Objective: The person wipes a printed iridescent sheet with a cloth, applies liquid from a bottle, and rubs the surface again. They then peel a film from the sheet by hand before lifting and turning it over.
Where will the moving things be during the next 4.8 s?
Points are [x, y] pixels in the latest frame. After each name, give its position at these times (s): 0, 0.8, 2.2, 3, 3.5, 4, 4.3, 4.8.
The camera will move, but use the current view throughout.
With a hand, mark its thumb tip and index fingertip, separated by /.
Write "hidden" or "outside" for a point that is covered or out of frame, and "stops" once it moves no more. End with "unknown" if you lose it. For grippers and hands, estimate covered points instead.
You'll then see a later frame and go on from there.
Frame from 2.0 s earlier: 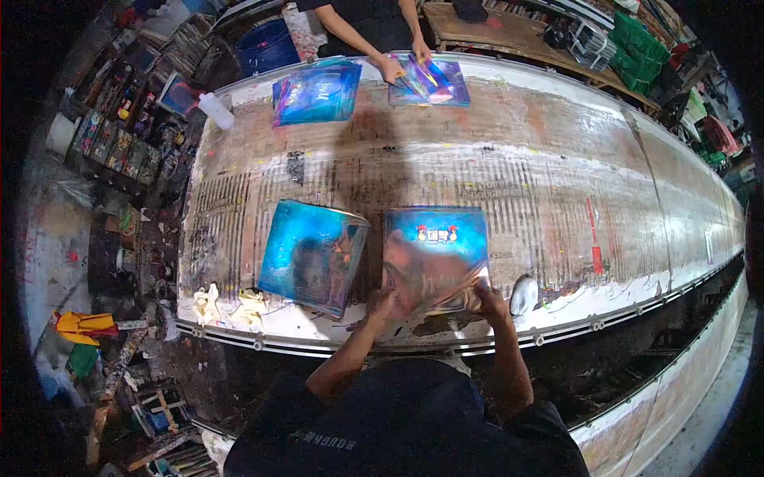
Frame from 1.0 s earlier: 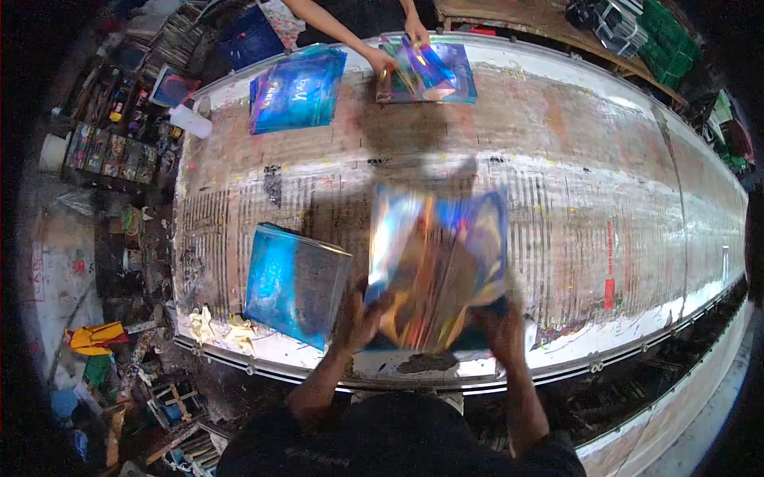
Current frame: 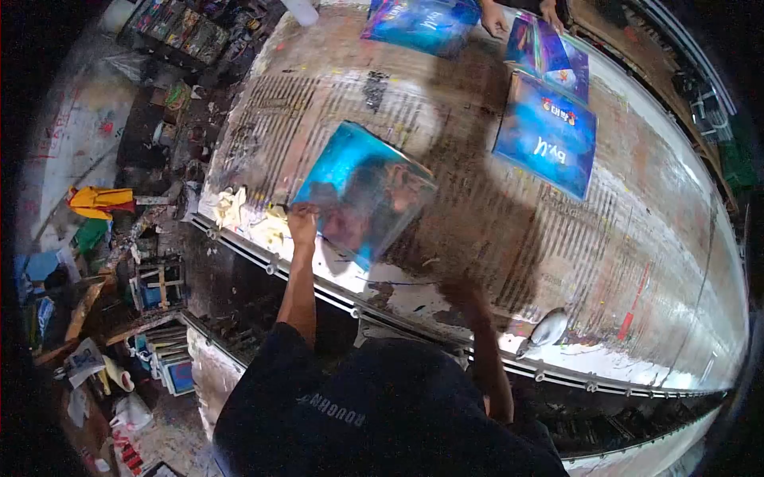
stack of iridescent printed sheets: [362, 193] [375, 193] [395, 222] [379, 222] [339, 247] [337, 239] [353, 222] [382, 233]
left hand: [315, 203]/[313, 202] [316, 202]/[307, 190] [348, 210]/[343, 205] [351, 230]/[353, 221] [293, 236]/[289, 225] [294, 237]/[291, 227] [314, 227]/[314, 220] [333, 231]/[337, 232]
right hand: [461, 287]/[454, 282] [369, 256]/[386, 253] [416, 260]/[419, 260] [378, 260]/[389, 254] [345, 288]/[363, 278] [352, 289]/[365, 281] [374, 274]/[385, 266] [408, 273]/[425, 260]

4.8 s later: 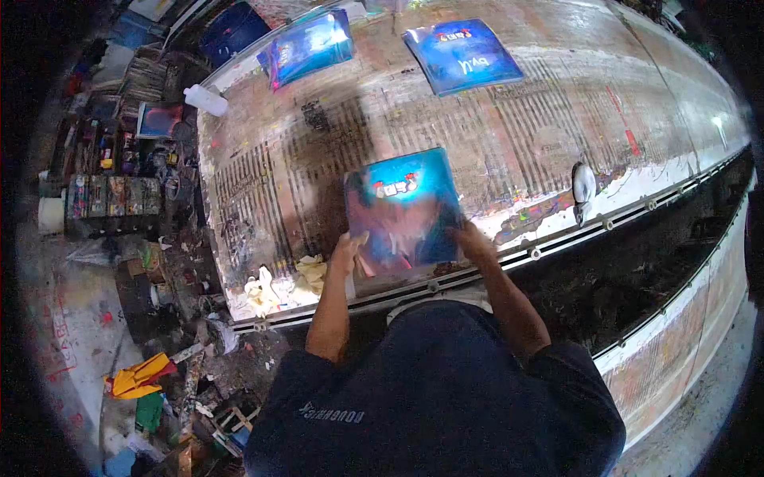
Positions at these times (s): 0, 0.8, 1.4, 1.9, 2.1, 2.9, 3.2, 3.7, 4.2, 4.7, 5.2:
stack of iridescent printed sheets: [403, 211] [463, 46] [467, 52] stops
left hand: [364, 237]/[368, 238] [426, 55]/[425, 58] [502, 194]/[499, 199] [617, 162]/[615, 162] [653, 160]/[651, 163] [725, 163]/[723, 164] [729, 161]/[727, 162] [717, 139]/[716, 140] [726, 146]/[723, 148] [728, 144]/[725, 147] [733, 163]/[730, 167]
right hand: [448, 225]/[452, 206] [505, 47]/[503, 37] [558, 155]/[555, 149] [653, 207]/[651, 200] [679, 229]/[678, 220] [718, 225]/[717, 227] [725, 206]/[723, 206] [734, 165]/[733, 165] [728, 145]/[729, 146] [729, 141]/[728, 142] unknown

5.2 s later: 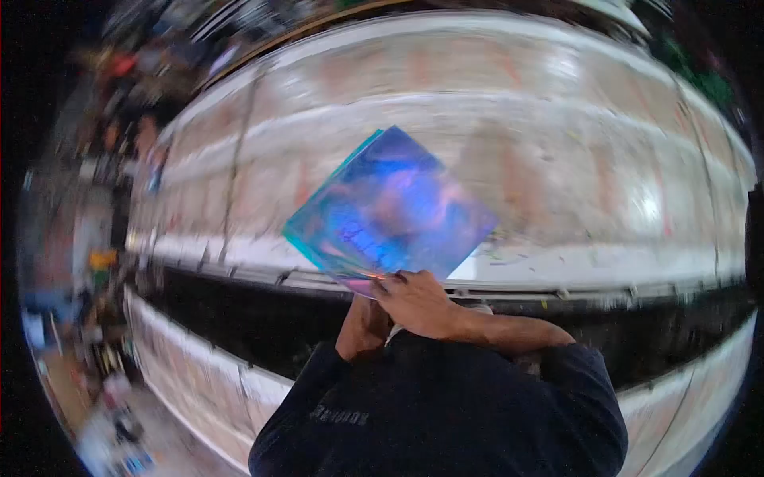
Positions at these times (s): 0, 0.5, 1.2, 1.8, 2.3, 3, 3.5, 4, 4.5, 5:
thin stack of iridescent printed sheets: [389, 209] [253, 298] [185, 320] [144, 309] [130, 288] [124, 255] [129, 233] [138, 230] [147, 225] [143, 225]
left hand: [366, 299]/[374, 304] [262, 310]/[277, 307] [194, 339]/[203, 333] [139, 325]/[142, 319] [123, 294]/[125, 291] [113, 260]/[114, 258] [122, 234]/[123, 232] [134, 232]/[136, 229] stops
right hand: [391, 303]/[380, 287] [257, 353]/[247, 352] [173, 326]/[174, 323] [136, 294]/[135, 297] [126, 269]/[126, 272] [128, 247]/[130, 244] [128, 233]/[129, 231] [135, 234]/[136, 232] [145, 231]/[147, 229] [140, 230]/[140, 230]

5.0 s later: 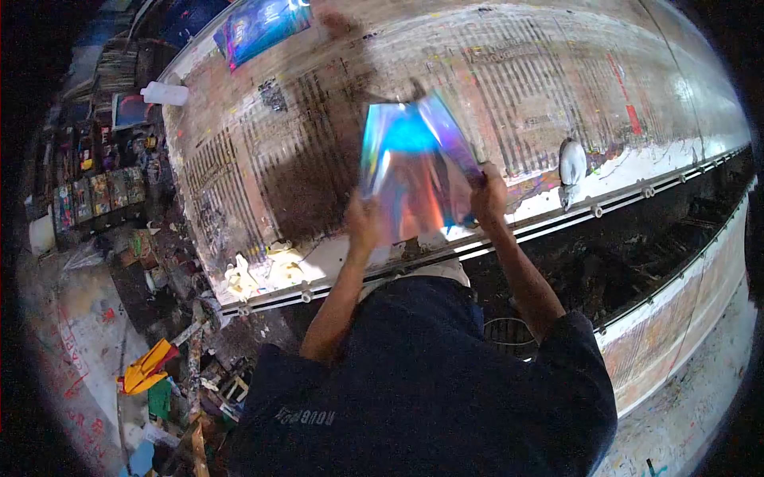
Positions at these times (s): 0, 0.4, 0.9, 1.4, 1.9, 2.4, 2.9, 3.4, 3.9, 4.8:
thin stack of iridescent printed sheets: [417, 167] [347, 184] [293, 177] [270, 180] stops
iridescent printed sheet: hidden hidden [415, 149] [417, 170] [373, 174] [383, 166] stops
left hand: [372, 196]/[363, 188] [309, 215]/[309, 212] [249, 206]/[249, 203] [314, 188]/[306, 184] [321, 209]/[325, 208] [356, 199]/[353, 201] [355, 203]/[352, 204] [303, 211]/[291, 198] [293, 216]/[270, 205] [291, 221]/[281, 201]
right hand: [473, 175]/[476, 173] [401, 184]/[406, 172] [465, 164]/[461, 168] [450, 199]/[450, 202] [423, 214]/[423, 214] [418, 214]/[419, 189] [424, 218]/[429, 194] [421, 214]/[426, 189] [425, 207]/[425, 184] [442, 200]/[441, 184]

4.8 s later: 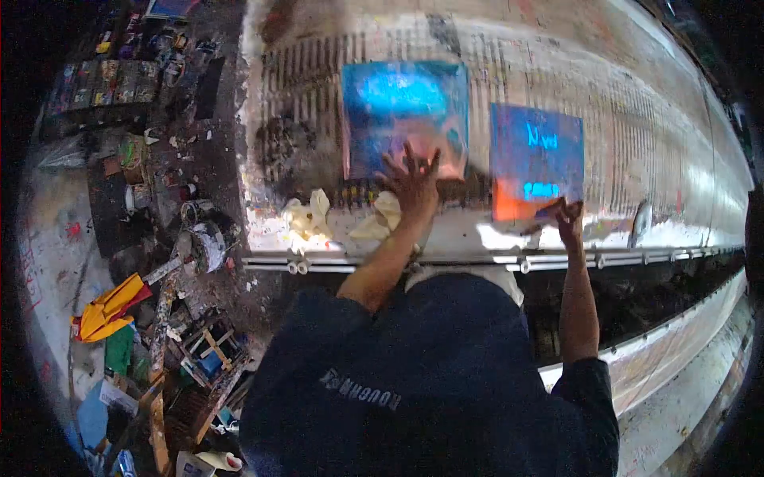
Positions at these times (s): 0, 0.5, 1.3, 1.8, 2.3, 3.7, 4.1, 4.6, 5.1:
white plastic bottle: outside outside [244, 102] [299, 167] stops
pale yellow cloth: [378, 218] [378, 218] [378, 218] [401, 228] [454, 232] [576, 176] [562, 190] [566, 179] [552, 194]
left hand: [429, 174]/[439, 148] outside [245, 87]/[222, 86] [319, 167]/[277, 163] [429, 231]/[449, 230] [510, 226]/[509, 201] stops
right hand: [557, 210]/[563, 196] [566, 212]/[572, 202] [440, 201]/[436, 186] [419, 225]/[414, 210] [467, 234]/[455, 218] [563, 210]/[570, 195] [559, 212]/[565, 193] [558, 204]/[561, 187] [557, 207]/[554, 192]

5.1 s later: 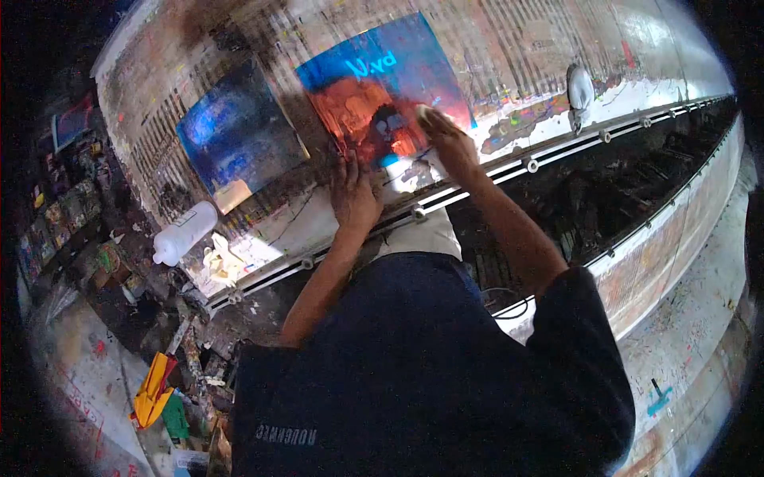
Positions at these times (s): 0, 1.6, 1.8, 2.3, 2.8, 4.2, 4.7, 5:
iridescent printed sheet: [384, 92] [384, 92] [386, 91] [387, 90] [392, 90] [327, 105] [223, 103] [205, 132]
pale yellow cloth: [424, 114] [509, 145] [509, 145] [509, 145] [509, 145] [509, 145] hidden hidden
cream cloth: [222, 260] [366, 171] [433, 100] [419, 138] [440, 102] [484, 357] stops
left hand: [375, 182]/[360, 157] [373, 210]/[371, 181] [363, 168]/[350, 158] [358, 135]/[351, 140] [360, 139]/[351, 136] [235, 206]/[235, 193] [162, 321]/[147, 290] [153, 342]/[129, 308]
right hand: [435, 127]/[422, 113] [380, 182]/[387, 160] [419, 126]/[428, 108] [412, 133]/[414, 108] [426, 122]/[423, 96] [469, 159]/[454, 150] [518, 275]/[514, 243] [531, 335]/[542, 311]

